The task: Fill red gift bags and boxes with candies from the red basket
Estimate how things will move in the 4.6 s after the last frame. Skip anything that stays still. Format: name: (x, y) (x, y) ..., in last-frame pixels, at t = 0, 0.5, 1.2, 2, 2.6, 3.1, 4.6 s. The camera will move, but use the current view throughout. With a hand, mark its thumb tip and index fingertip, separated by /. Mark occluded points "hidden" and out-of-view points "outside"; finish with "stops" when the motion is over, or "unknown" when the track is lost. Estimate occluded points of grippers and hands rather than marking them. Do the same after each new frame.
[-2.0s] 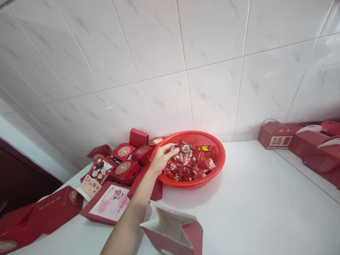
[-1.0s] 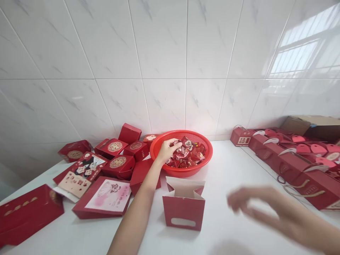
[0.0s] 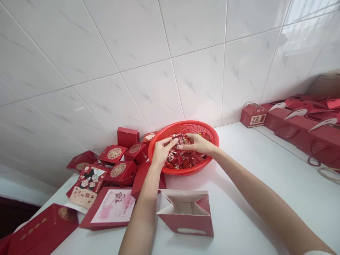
red plastic basket: (184, 147) (182, 147) (185, 148) (182, 135) stops
bunch of red candy packets: (180, 141) (195, 131) (193, 144) (188, 139) (193, 134) (196, 152) (197, 138)
left hand: (178, 138)/(178, 137) (193, 163)/(193, 155) (192, 171)/(189, 163) (188, 150)/(185, 144) (187, 152)/(187, 144) (179, 144)/(181, 142) (178, 140)/(175, 132)
right hand: (179, 145)/(180, 143) (191, 134)/(193, 130) (190, 148)/(193, 144) (187, 140)/(189, 137) (190, 131)/(191, 130) (192, 155)/(193, 153) (192, 137)/(193, 135)

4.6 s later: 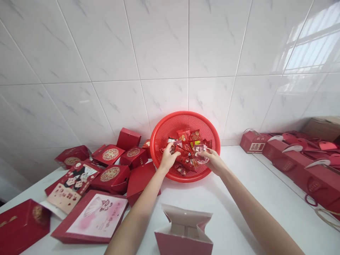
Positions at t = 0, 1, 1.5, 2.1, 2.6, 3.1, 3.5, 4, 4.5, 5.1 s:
bunch of red candy packets: (201, 154) (196, 155) (194, 154) (193, 154) (192, 154) (193, 153) stops
left hand: (180, 153)/(179, 143) (182, 146)/(180, 138) (184, 153)/(187, 153) (187, 156)/(187, 150) (186, 156)/(185, 146) (190, 159)/(189, 148) (190, 159)/(189, 147) (188, 157)/(186, 145) (181, 153)/(178, 143) (186, 156)/(184, 145)
right hand: (197, 153)/(196, 150) (192, 155)/(191, 151) (193, 153)/(193, 151) (191, 156)/(192, 151) (193, 155)/(195, 149) (191, 158)/(194, 149) (192, 158)/(194, 148) (193, 154)/(195, 147) (197, 150)/(198, 147) (196, 151)/(195, 147)

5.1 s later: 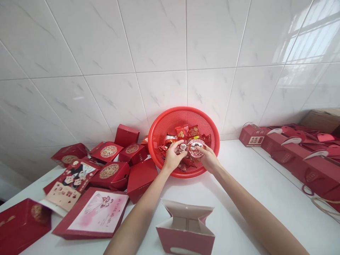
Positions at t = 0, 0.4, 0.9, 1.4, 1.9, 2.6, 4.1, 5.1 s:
red gift bag with window: (185, 229) (185, 229) (185, 229) (185, 229) (185, 229) (185, 229) (188, 221) (182, 226)
red plastic basket: (184, 142) (184, 142) (184, 142) (184, 142) (184, 143) (185, 145) (176, 165) (176, 165)
bunch of red candy packets: (195, 148) (198, 147) (199, 147) (199, 147) (197, 150) (195, 146) (204, 176) (188, 193)
left hand: (186, 151)/(184, 141) (173, 146)/(176, 139) (182, 158)/(182, 147) (177, 146)/(179, 146) (186, 148)/(189, 148) (190, 150)/(190, 137) (185, 206)/(189, 186) (176, 200)/(176, 194)
right hand: (195, 146)/(195, 142) (198, 144)/(199, 143) (199, 143)/(200, 142) (198, 144)/(199, 143) (196, 146)/(197, 143) (191, 150)/(195, 143) (199, 183)/(192, 165) (196, 194)/(179, 183)

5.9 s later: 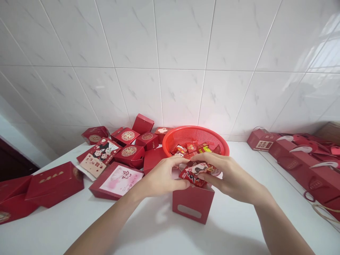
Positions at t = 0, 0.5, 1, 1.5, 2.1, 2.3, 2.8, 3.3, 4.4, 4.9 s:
red gift bag with window: (192, 197) (192, 198) (193, 196) (193, 196) (194, 194) (196, 192) (195, 190) (195, 188) outside (314, 167)
bunch of red candy packets: (199, 173) (196, 177) (209, 169) (205, 168) hidden hidden hidden hidden hidden hidden
left hand: (190, 183)/(198, 165) (190, 188)/(197, 167) (189, 187)/(196, 166) (191, 186)/(198, 169) (192, 178)/(196, 162) (193, 171)/(199, 161) (194, 175)/(195, 174) (190, 166)/(189, 155) (204, 201)/(208, 205) (204, 200)/(208, 206)
right hand: (202, 173)/(189, 163) (204, 174)/(187, 165) (207, 171)/(195, 157) (203, 165)/(197, 167) (207, 164)/(202, 163) (210, 164)/(205, 155) (204, 174)/(218, 180) (203, 173)/(210, 177) outside (335, 157)/(334, 156)

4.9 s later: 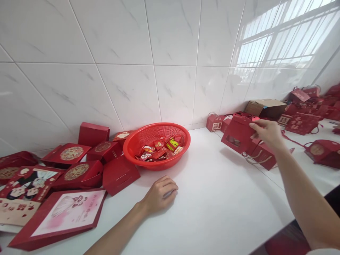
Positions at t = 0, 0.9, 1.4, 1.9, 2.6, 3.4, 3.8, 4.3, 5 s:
red gift bag with window: (240, 135) (224, 130) stops
red gift bag with window: (120, 174) (120, 174) (120, 174) (120, 174) (119, 177) (117, 181) outside (131, 243) (154, 188)
left hand: (174, 190)/(178, 193) (174, 191)/(178, 195) (174, 191)/(177, 195) (175, 193)/(178, 196) (143, 168)/(148, 171) (110, 197)/(101, 193) outside (124, 223)/(122, 221) (138, 197)/(142, 175)
right hand: (248, 125)/(248, 124) (228, 127)/(229, 124) unknown

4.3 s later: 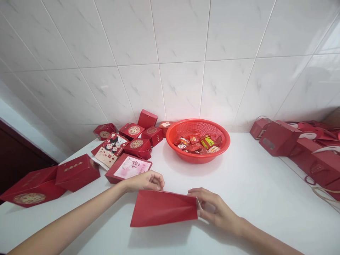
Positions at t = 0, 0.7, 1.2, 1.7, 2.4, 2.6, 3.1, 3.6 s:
red gift bag with window: (166, 208) (190, 173) (193, 176) stops
red and white candy packet: hidden hidden hidden hidden (196, 137) (200, 126) (212, 130) (211, 128)
left hand: (164, 191)/(161, 189) (181, 175)/(183, 159) (186, 151)/(187, 158) (187, 142)/(198, 137) (193, 139)/(193, 139) (197, 125)/(196, 131) (207, 133)/(207, 126) (205, 129)/(205, 121)
right hand: (196, 212)/(186, 198) (197, 156)/(202, 167) (219, 136)/(216, 149) (216, 139)/(214, 142) (215, 140)/(213, 142) (217, 135)/(216, 136) (218, 127)/(218, 134) (215, 130)/(213, 129)

